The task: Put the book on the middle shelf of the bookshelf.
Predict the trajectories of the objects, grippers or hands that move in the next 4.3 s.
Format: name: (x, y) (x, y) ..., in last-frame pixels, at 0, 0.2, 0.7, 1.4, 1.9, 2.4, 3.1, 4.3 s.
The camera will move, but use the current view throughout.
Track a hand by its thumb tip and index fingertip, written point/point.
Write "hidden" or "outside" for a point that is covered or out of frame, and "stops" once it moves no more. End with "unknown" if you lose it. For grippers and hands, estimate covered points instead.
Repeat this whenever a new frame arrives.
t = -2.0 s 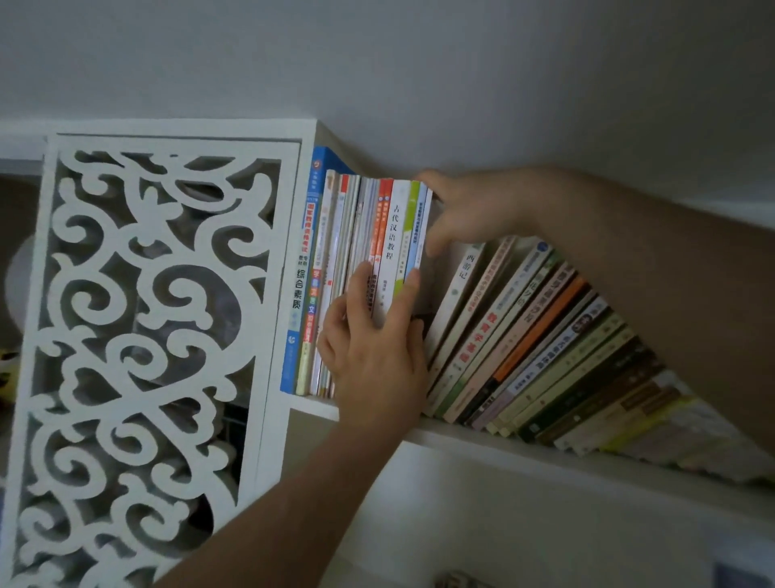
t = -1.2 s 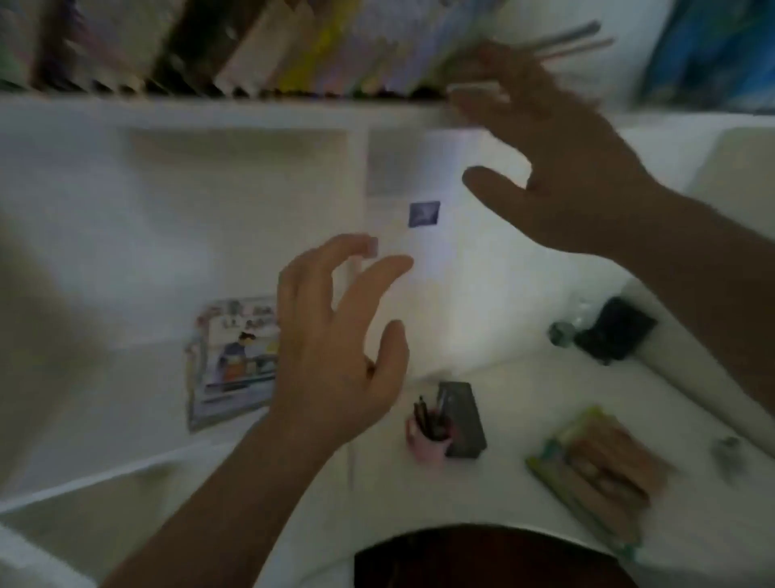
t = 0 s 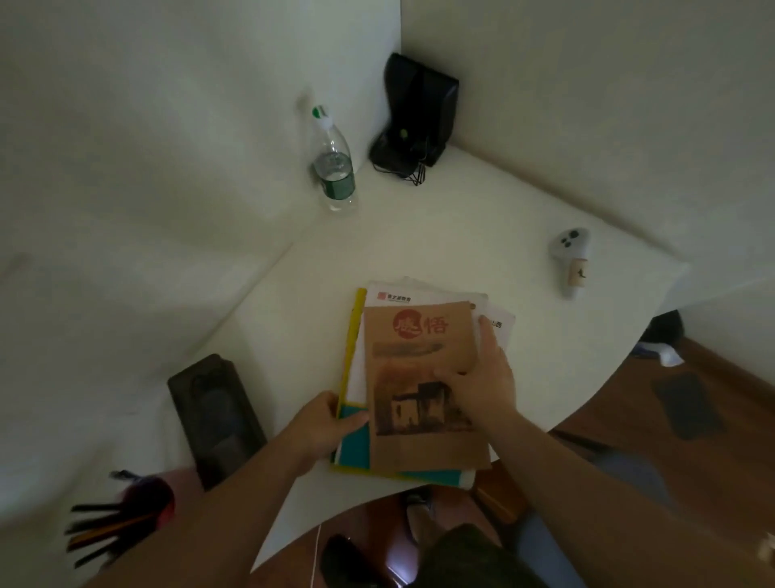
brown paperback book: (424, 386) (431, 374) (465, 374) (442, 398) (424, 385) (414, 391) (431, 381) (297, 399)
white and teal history workbook: (361, 394) (365, 399) (380, 392) (371, 409) (352, 408) (349, 396) (361, 409) hidden
left hand: (367, 413)/(351, 411) (357, 431)/(343, 421) (347, 424)/(327, 434) (384, 408)/(377, 399) (337, 390)/(343, 401) (355, 395)/(346, 390) (380, 384)/(369, 363) (244, 448)/(254, 429)
right hand: (436, 367)/(483, 316) (444, 348)/(463, 334) (489, 355)/(502, 344) (443, 379)/(462, 369) (434, 366)/(441, 353) (431, 373)/(447, 346) (459, 361)/(469, 339) (301, 409)/(303, 333)

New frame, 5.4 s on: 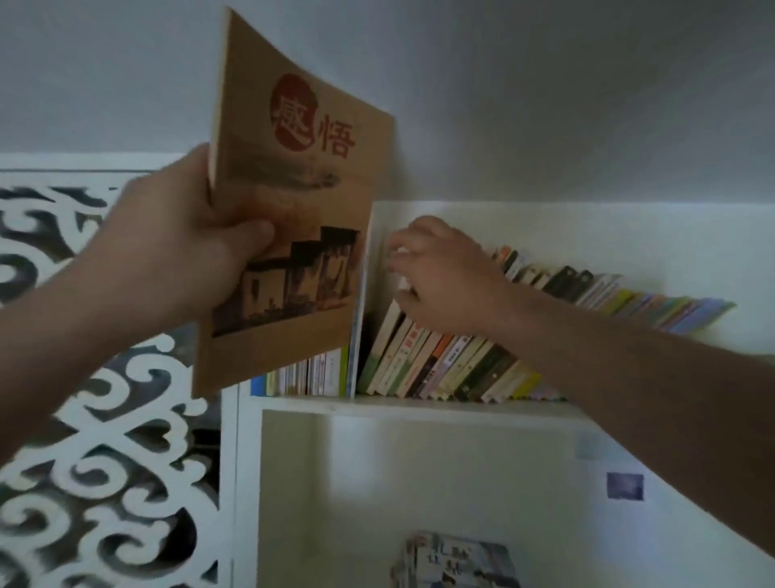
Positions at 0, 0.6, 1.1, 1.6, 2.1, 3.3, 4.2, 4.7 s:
brown paperback book: (294, 212) (387, 234) (468, 243) (390, 280) (382, 273) (350, 286) hidden hidden
bunch of small paperback books: (521, 333) (526, 322) (514, 326) (481, 351) stops
left hand: (271, 221)/(279, 172) (327, 239)/(337, 200) (415, 266)/(434, 205) (360, 300)/(334, 253) (389, 332)/(365, 272) (359, 389)/(333, 331) outside outside
right hand: (401, 290)/(395, 276) (413, 361)/(402, 334) (399, 316)/(415, 319) (389, 305)/(398, 284) (360, 285)/(353, 288) (354, 336)/(355, 314) outside outside

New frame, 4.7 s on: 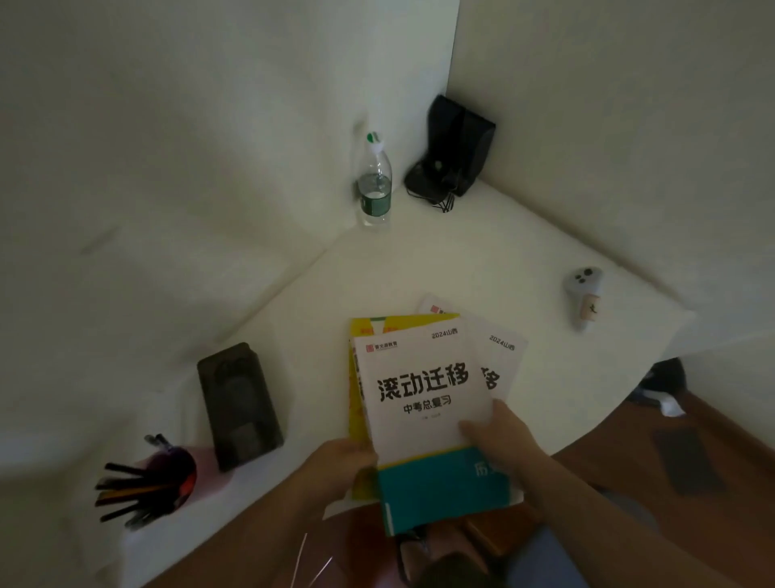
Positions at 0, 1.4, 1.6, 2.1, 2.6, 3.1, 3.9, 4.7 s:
white and teal history workbook: (430, 422) (410, 366) (412, 369) (283, 516) hidden hidden hidden hidden
left hand: (383, 458)/(382, 456) (368, 400)/(373, 376) (374, 402)/(377, 381) outside/(233, 533) unknown
right hand: (462, 423)/(474, 415) (451, 391)/(448, 381) (444, 386)/(442, 384) (334, 531)/(336, 468) unknown

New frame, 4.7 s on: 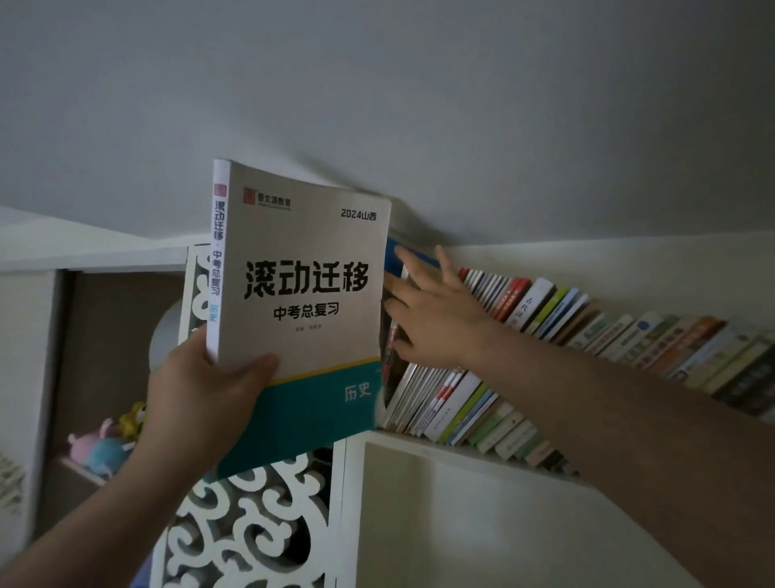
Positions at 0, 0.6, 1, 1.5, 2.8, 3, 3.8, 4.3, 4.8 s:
white and teal history workbook: (303, 318) (332, 315) (340, 298) (344, 303) (339, 293) (338, 291) (383, 306) (392, 313) (433, 305)
bunch of tall thin books: (482, 358) (482, 359) (500, 348) (530, 346) (476, 389) (476, 389) (541, 352) (546, 346) (540, 351)
left hand: (273, 354)/(246, 326) (289, 363)/(273, 329) (286, 349)/(267, 311) (295, 350)/(280, 309) unknown
right hand: (390, 342)/(386, 303) (403, 340)/(389, 333) (390, 375)/(416, 372) (399, 439)/(418, 411) unknown

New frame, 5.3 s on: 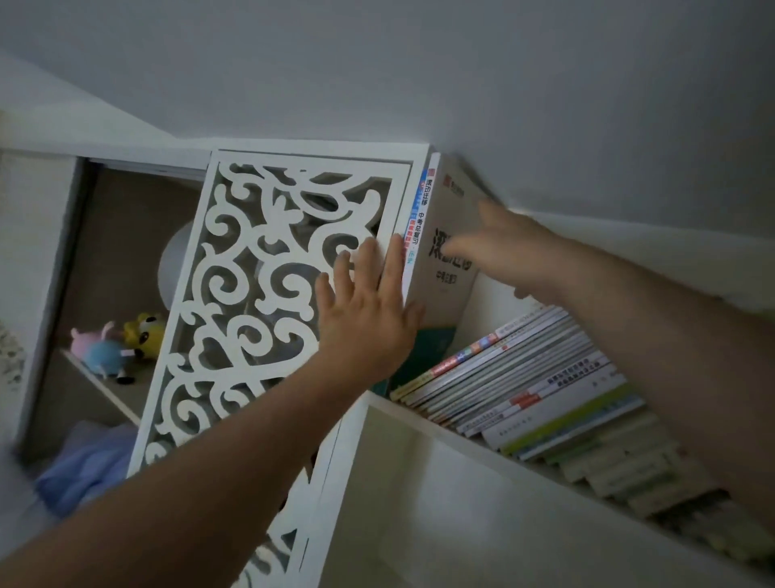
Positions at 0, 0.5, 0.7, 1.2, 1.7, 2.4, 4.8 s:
white and teal history workbook: (436, 276) (428, 273) (422, 284) (435, 285) (411, 291) (418, 285) (349, 373)
blue and pale green textbook: (412, 236) (412, 236) (412, 236) (412, 236) (389, 291) (403, 283) hidden
left hand: (417, 297)/(388, 239) (391, 341)/(383, 285) (389, 350)/(396, 301) (397, 357)/(394, 308) (422, 198)/(446, 150) (428, 180)/(440, 151) (423, 270)/(444, 247)
right hand: (442, 245)/(453, 218) (419, 214)/(439, 200) (420, 226)/(437, 215) (435, 232)/(426, 242) (410, 235)/(416, 244) (415, 232)/(442, 218) unknown

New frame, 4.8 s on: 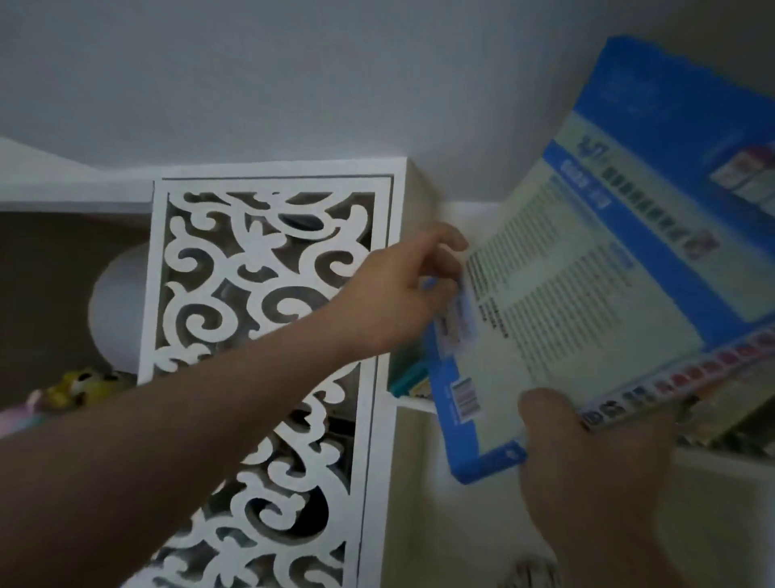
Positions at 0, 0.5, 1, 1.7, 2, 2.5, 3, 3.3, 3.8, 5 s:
white and teal history workbook: (409, 378) (409, 378) (436, 297) (427, 279) (413, 273) (404, 304) (412, 276) (409, 271) hidden hidden
blue and pale green textbook: hidden hidden (679, 256) (537, 277) (438, 264) (425, 279) (429, 282) (427, 267) hidden hidden
bunch of tall thin books: (570, 330) (570, 330) (570, 330) (570, 330) (570, 330) (573, 318) (595, 316) (589, 320) (537, 393) hidden
left hand: (455, 274)/(471, 251) (527, 308)/(529, 238) (463, 257)/(463, 237) (425, 225)/(430, 198) (430, 244)/(435, 191) (436, 248)/(441, 200) (428, 275)/(446, 222) (448, 285)/(445, 233) outside outside

